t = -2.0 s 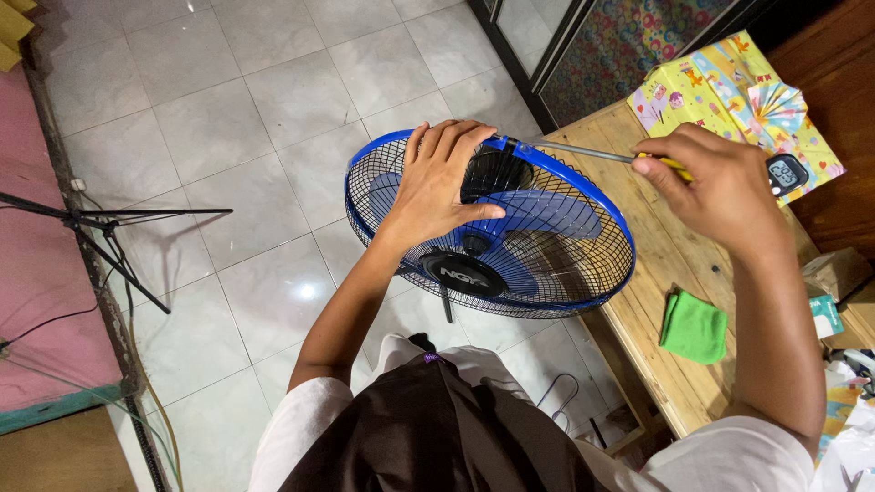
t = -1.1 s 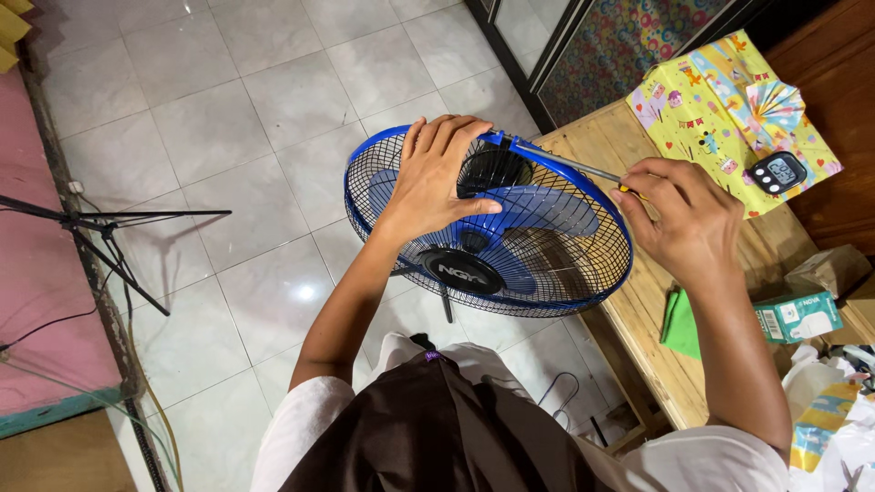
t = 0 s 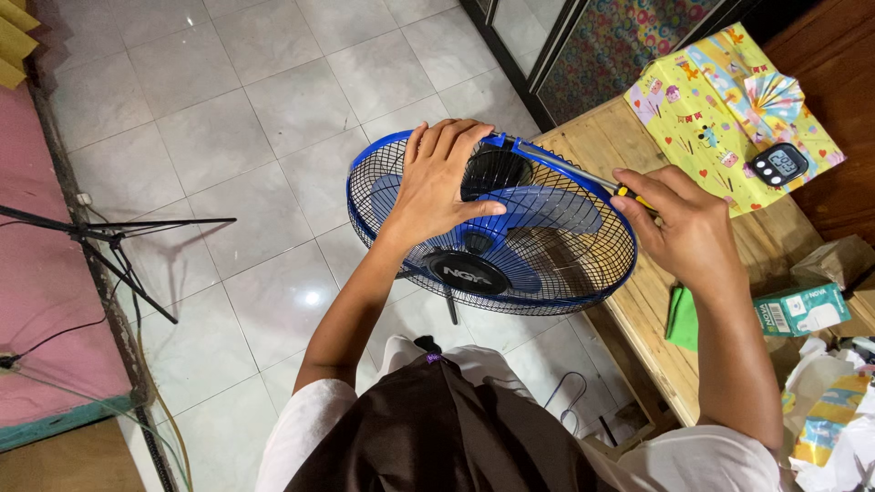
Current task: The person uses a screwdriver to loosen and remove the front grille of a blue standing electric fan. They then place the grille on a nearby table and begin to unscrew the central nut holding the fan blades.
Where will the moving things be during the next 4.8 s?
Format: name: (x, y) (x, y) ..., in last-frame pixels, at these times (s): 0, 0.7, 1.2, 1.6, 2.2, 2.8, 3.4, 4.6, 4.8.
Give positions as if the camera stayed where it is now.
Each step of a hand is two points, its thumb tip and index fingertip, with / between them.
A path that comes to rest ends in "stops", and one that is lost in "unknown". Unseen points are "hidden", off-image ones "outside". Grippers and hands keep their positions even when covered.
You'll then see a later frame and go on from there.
yellow and black screwdriver: (611, 187) (623, 164) (618, 163) (597, 185) (614, 186) (608, 177) (607, 176) (599, 188) (600, 182)
right hand: (614, 202)/(618, 176) (622, 176)/(622, 162) (642, 165)/(613, 159) (607, 195)/(612, 179) (607, 197)/(609, 186) (596, 186)/(629, 177) (615, 178)/(626, 179) (600, 197)/(613, 186) (601, 195)/(615, 181)

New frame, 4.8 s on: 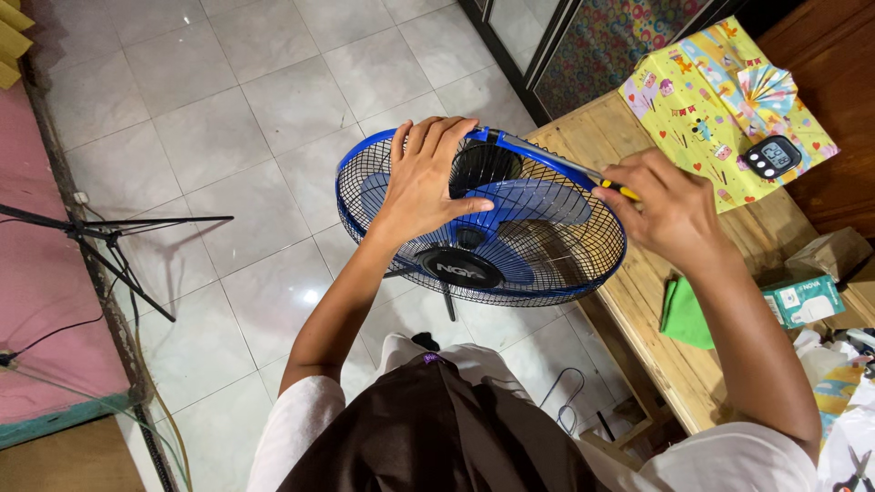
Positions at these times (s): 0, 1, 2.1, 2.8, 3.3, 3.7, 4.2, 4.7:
yellow and black screwdriver: (595, 178) (609, 154) (604, 172) stops
right hand: (595, 191)/(610, 177) (605, 167)/(630, 155) (596, 186)/(624, 169) (600, 191)/(623, 168) (606, 186)/(624, 170) (605, 180)/(630, 170) (607, 175)/(622, 168) (608, 172)/(624, 171)

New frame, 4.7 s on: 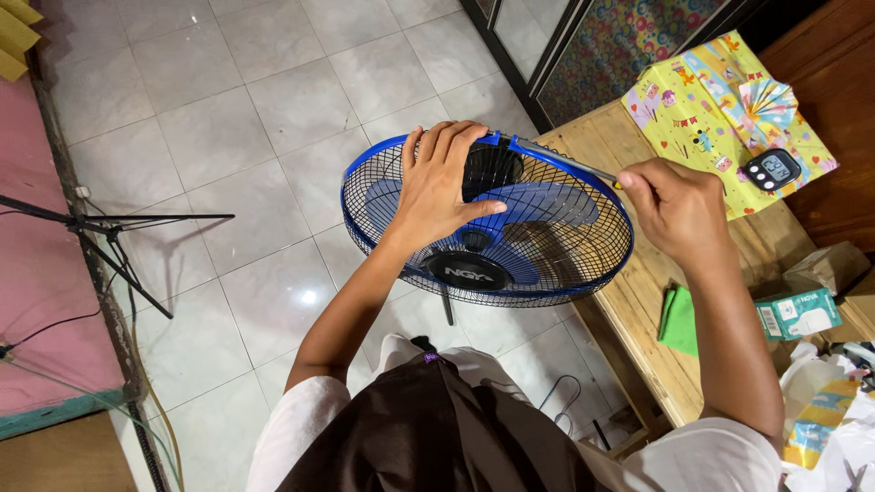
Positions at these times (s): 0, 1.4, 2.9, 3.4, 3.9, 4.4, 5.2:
right hand: (612, 177)/(628, 176) (613, 185)/(633, 172) (618, 191)/(627, 175) (631, 178)/(644, 175) (620, 197)/(635, 178) (607, 192)/(639, 174) (611, 193)/(634, 177)

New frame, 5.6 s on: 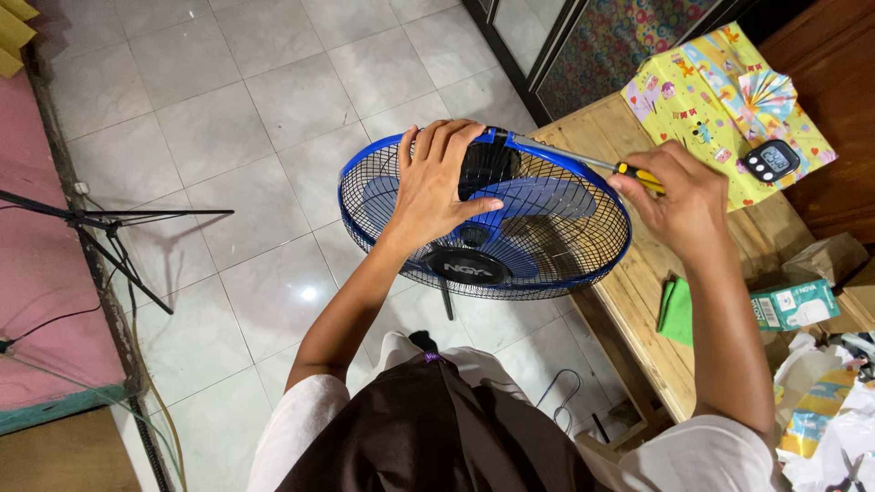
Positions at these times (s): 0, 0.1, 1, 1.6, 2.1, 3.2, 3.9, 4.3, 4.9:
yellow and black screwdriver: (610, 167) (615, 162) (608, 175) (577, 193) (619, 179) (607, 181) (609, 177) (602, 181) (609, 172)
right hand: (610, 179)/(634, 166) (616, 176)/(641, 159) (609, 188)/(626, 170) (583, 197)/(591, 176) (631, 188)/(635, 175) (611, 193)/(622, 170) (604, 196)/(633, 171) (611, 189)/(617, 184) (613, 177)/(630, 172)

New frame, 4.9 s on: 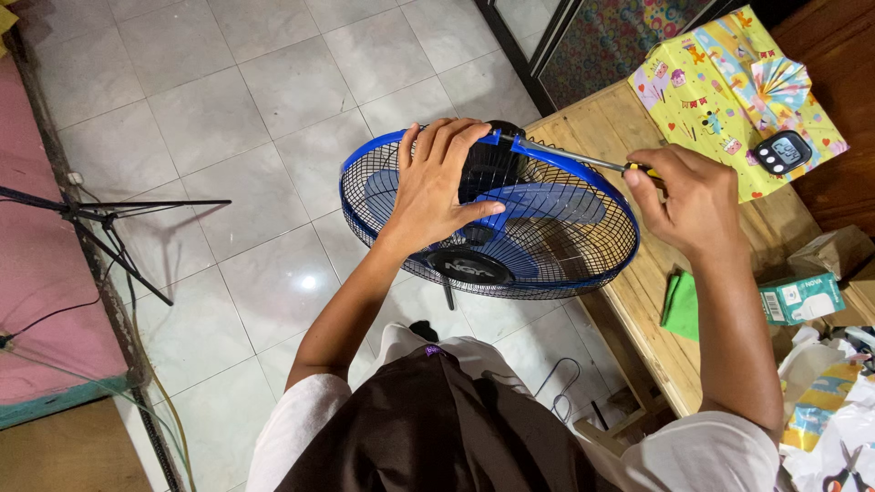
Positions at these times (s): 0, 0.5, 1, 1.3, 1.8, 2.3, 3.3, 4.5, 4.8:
yellow and black screwdriver: (617, 167) (618, 172) (617, 173) (616, 176) (618, 169) (619, 170) (599, 162) (598, 146) (602, 146)
left hand: (509, 213)/(484, 126) (508, 213)/(485, 127) (508, 213)/(484, 128) (509, 212)/(486, 128) (508, 211)/(487, 128) (506, 209)/(487, 123) (513, 198)/(503, 155) (495, 241)/(487, 197) (494, 247)/(490, 203)
right hand: (621, 172)/(638, 167) (623, 180)/(639, 167) (622, 182)/(636, 166) (615, 189)/(634, 171) (632, 166)/(640, 167) (629, 172)/(638, 160) (589, 166)/(611, 152) (585, 166)/(599, 153) (589, 163)/(603, 148)

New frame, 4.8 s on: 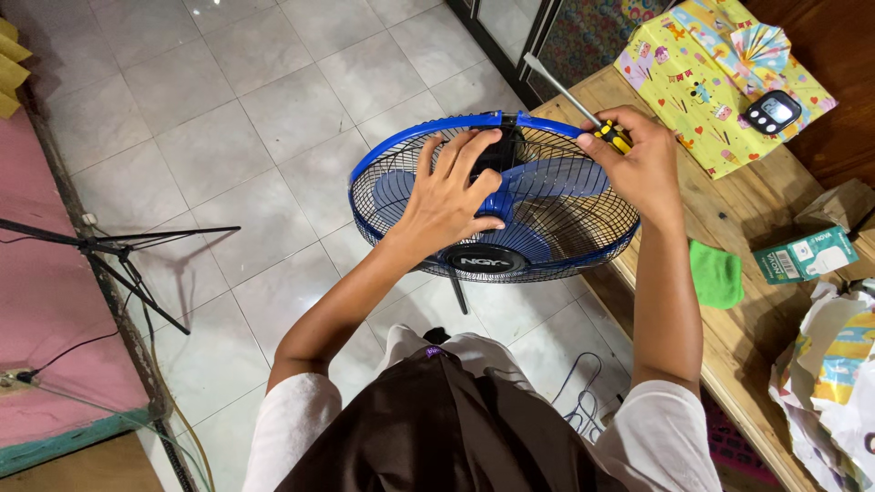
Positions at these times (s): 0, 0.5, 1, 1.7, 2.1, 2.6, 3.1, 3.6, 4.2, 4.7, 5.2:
yellow and black screwdriver: (593, 120) (610, 120) (638, 185) (766, 351) outside outside outside (868, 456) (819, 287) (744, 241) (731, 248)
black wire front fan grille: (487, 245) (489, 256) (505, 266) (629, 377) (654, 435) (735, 443) (719, 340) (752, 293) (716, 174) (625, 181) (621, 185)
left hand: (501, 229)/(491, 184) (504, 252)/(508, 173) (522, 283)/(521, 216) (554, 333)/(534, 291) (516, 356)/(501, 330) (551, 397)/(552, 367) (593, 364)/(574, 299) (617, 287)/(607, 263) (653, 288)/(649, 247) (628, 300)/(643, 267) (617, 301)/(636, 272)
right hand: (583, 139)/(595, 122) (597, 140)/(607, 128) (620, 200)/(626, 191) (755, 352)/(773, 359) (815, 478)/(834, 491) outside (845, 444)/(863, 446) (815, 428)/(831, 415) (780, 274)/(809, 260) (713, 242)/(721, 226) (708, 244)/(703, 242)

